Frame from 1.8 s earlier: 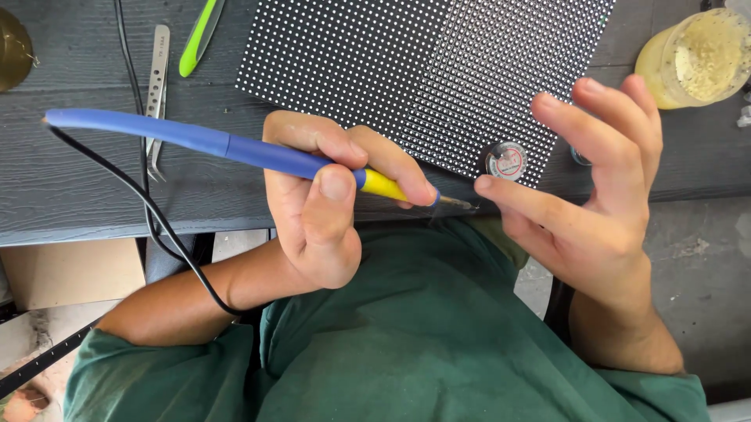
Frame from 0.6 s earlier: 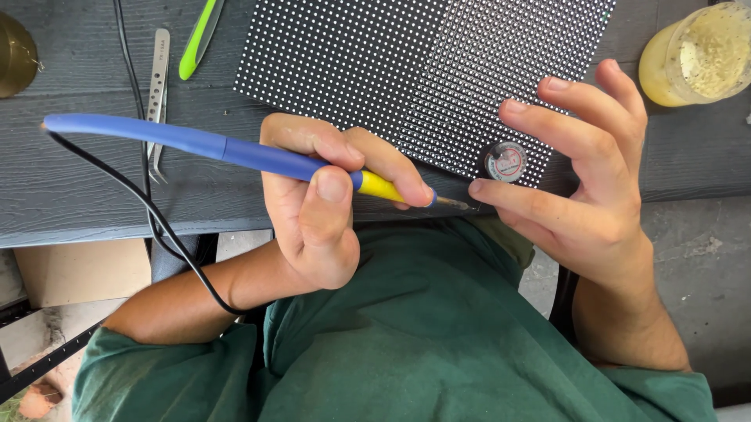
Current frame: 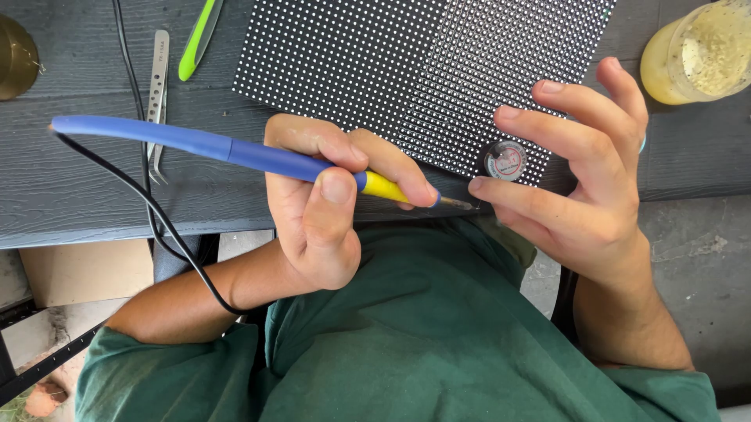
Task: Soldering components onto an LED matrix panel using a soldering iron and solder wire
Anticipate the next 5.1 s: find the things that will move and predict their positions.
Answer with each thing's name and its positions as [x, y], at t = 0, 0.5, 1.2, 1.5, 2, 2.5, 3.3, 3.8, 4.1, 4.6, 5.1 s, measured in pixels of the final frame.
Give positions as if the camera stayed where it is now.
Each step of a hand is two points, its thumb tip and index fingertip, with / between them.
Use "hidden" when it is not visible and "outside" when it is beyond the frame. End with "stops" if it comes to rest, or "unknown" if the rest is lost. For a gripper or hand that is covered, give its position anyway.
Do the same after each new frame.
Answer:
blue and yellow soldering iron: [284, 163] [285, 162] [281, 162] [280, 162] [280, 168] [252, 205] [552, 406] [701, 372] [702, 375] [691, 351] [680, 346]
black angled tweezers: hidden hidden hidden hidden hidden hidden [232, 237] [344, 168] [372, 252] [560, 101] [553, 92]
left hand: [334, 173]/[347, 158] [337, 173]/[350, 158] [334, 173]/[348, 158] [332, 173]/[344, 158] [331, 178]/[345, 162] [309, 214]/[331, 187] outside [309, 185]/[318, 159] [371, 253]/[404, 239] [559, 156]/[568, 136] [550, 148]/[562, 129]
right hand: [496, 192]/[470, 185] [492, 189]/[470, 187] [492, 175]/[472, 187] [493, 171]/[474, 187] [490, 177]/[473, 186] [498, 176]/[476, 184] [564, 397]/[581, 354] [662, 355]/[629, 304] [648, 326]/[675, 305] [633, 306]/[648, 289] [620, 304]/[649, 291]

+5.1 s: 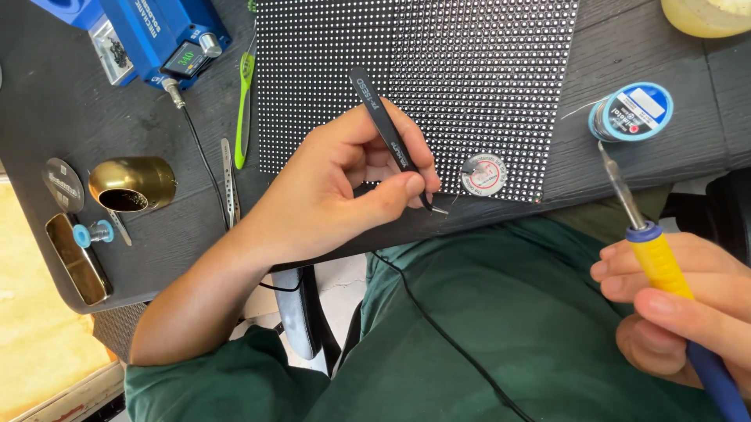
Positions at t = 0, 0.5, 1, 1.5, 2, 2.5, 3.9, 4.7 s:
blue and yellow soldering iron: [709, 369] [717, 354] outside [730, 331] [692, 341] [698, 321] [691, 302] [683, 299]
black angled tweezers: [391, 138] [421, 174] [480, 192] [526, 198] [535, 202] [536, 199] [539, 209] [541, 211]
left hand: [420, 181]/[422, 162] [457, 199]/[456, 183] [525, 190]/[535, 180] [571, 195]/[580, 186] [580, 193]/[582, 190] [583, 186]/[589, 180] [581, 194]/[587, 186] [589, 198]/[585, 189]
right hand: [635, 313]/[652, 299] [647, 314]/[666, 287] [686, 345]/[701, 290] [710, 368]/[683, 321] [648, 344]/[655, 340] [649, 331]/[654, 302] [660, 294]/[639, 291] [663, 306]/[639, 285]

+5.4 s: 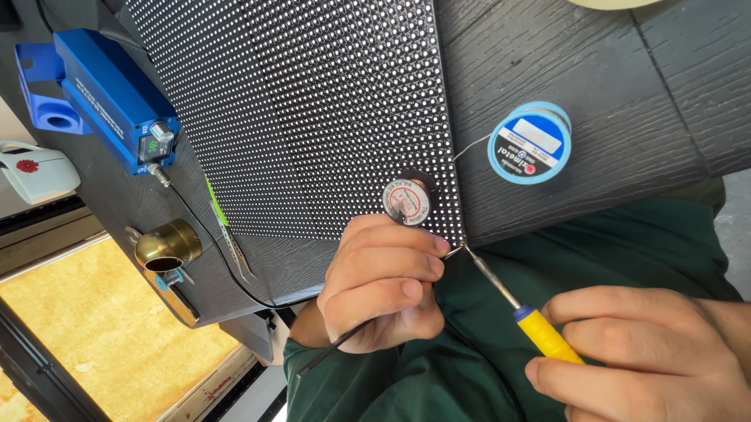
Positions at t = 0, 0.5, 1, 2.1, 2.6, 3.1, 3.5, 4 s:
black angled tweezers: [368, 321] [369, 321] [370, 321] [370, 322] [358, 319] [356, 319] [358, 325] [356, 331]
left hand: [428, 293]/[411, 292] [429, 295]/[412, 294] [429, 293]/[412, 293] [430, 292]/[414, 290] [414, 287]/[399, 287] [418, 280]/[395, 291] [420, 294]/[403, 291] [417, 297]/[402, 294]
right hand: [563, 402]/[546, 365] [556, 393]/[546, 366] [556, 388]/[546, 366] [555, 383]/[544, 365] [555, 389]/[545, 367] [554, 392]/[540, 369] [544, 380]/[533, 364] [543, 374]/[537, 365]

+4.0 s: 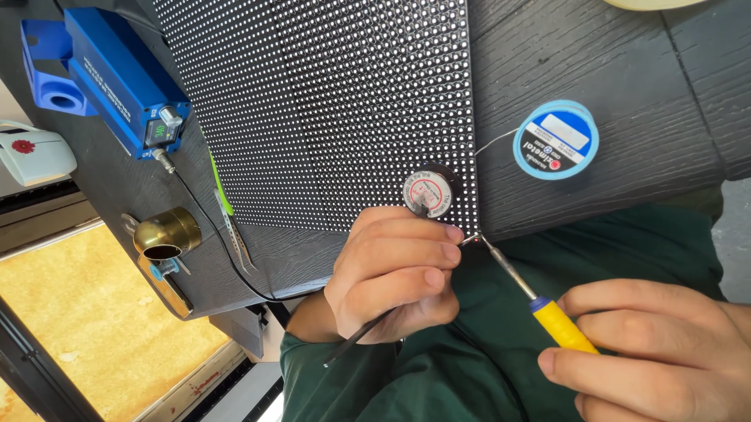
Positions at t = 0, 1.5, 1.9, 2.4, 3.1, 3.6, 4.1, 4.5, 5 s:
blue and yellow soldering iron: [615, 384] [613, 389] [612, 389] [615, 393] [629, 405] outside outside [96, 414] outside
black angled tweezers: [387, 313] [380, 318] [379, 317] [379, 318] [383, 328] outside [51, 369] [71, 357] [76, 334]
brass soldering tip cleaner: [167, 234] [167, 234] [167, 234] [167, 234] [167, 234] [167, 234] [124, 292] [164, 269] [188, 246]
left hand: [448, 282]/[434, 278] [439, 280]/[428, 284] [440, 281]/[429, 283] [438, 282]/[429, 283] [440, 288]/[429, 291] outside [30, 359]/[37, 349] [66, 349]/[65, 347] [77, 308]/[74, 303]
right hand: [562, 366]/[556, 356] [565, 375]/[553, 360] [562, 375]/[553, 359] [568, 382]/[554, 363] [578, 392]/[580, 388] outside outside [85, 407]/[87, 394] [128, 414]/[96, 415]

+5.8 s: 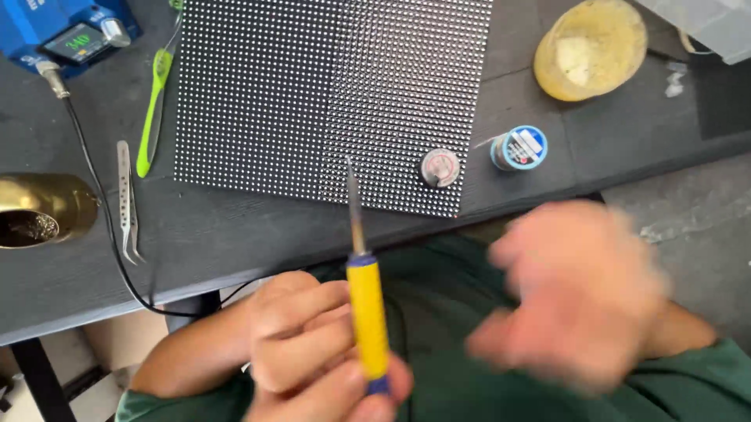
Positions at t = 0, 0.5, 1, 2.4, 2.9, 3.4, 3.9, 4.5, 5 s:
blue and yellow soldering iron: [377, 381] [347, 300] [369, 301] [360, 287] [390, 294] [406, 280] [404, 280] [416, 251] [415, 255]
black angled tweezers: [92, 289] [304, 292] [341, 304] [330, 287] [367, 298] [381, 283] [380, 283] [387, 251] [388, 253]
light blue solder wire spool: [520, 149] [528, 161] [516, 217] hidden [543, 236] [567, 218] [554, 201] [514, 225] [503, 228]
left hand: [407, 381]/[362, 374] [353, 311]/[382, 276] [378, 302]/[412, 268] [370, 288]/[400, 258] [400, 295]/[423, 264] [411, 279]/[435, 251] [413, 280]/[435, 252] [413, 273]/[431, 240] [415, 268]/[434, 244]
right hand: [526, 310]/[545, 278] [510, 164]/[522, 137] [495, 210]/[499, 192] [481, 221]/[484, 211] [504, 223]/[523, 210] [563, 210]/[539, 187] [517, 180]/[535, 184] [498, 219]/[520, 173] [483, 214]/[504, 187]

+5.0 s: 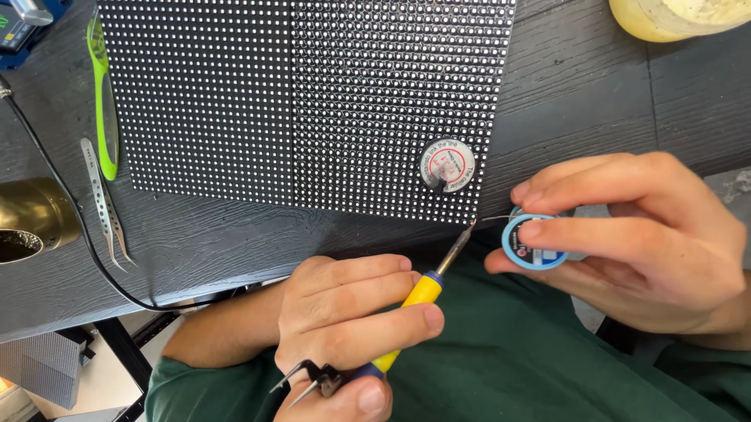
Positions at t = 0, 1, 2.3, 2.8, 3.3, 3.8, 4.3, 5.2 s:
blue and yellow soldering iron: [364, 375] [368, 377] [369, 380] [371, 380] [382, 382] stops
black angled tweezers: [322, 376] [326, 378] [326, 382] [329, 382] [338, 384] stops
left hand: [365, 392]/[392, 361] [370, 389]/[404, 349] [373, 392]/[376, 384] [375, 398]/[392, 373] [385, 405]/[391, 387] [391, 410]/[406, 379] [386, 407]/[409, 367] [387, 408]/[400, 380]
right hand: [496, 255]/[527, 224] [489, 262]/[529, 233] [489, 260]/[527, 231] [492, 262]/[531, 233] stops

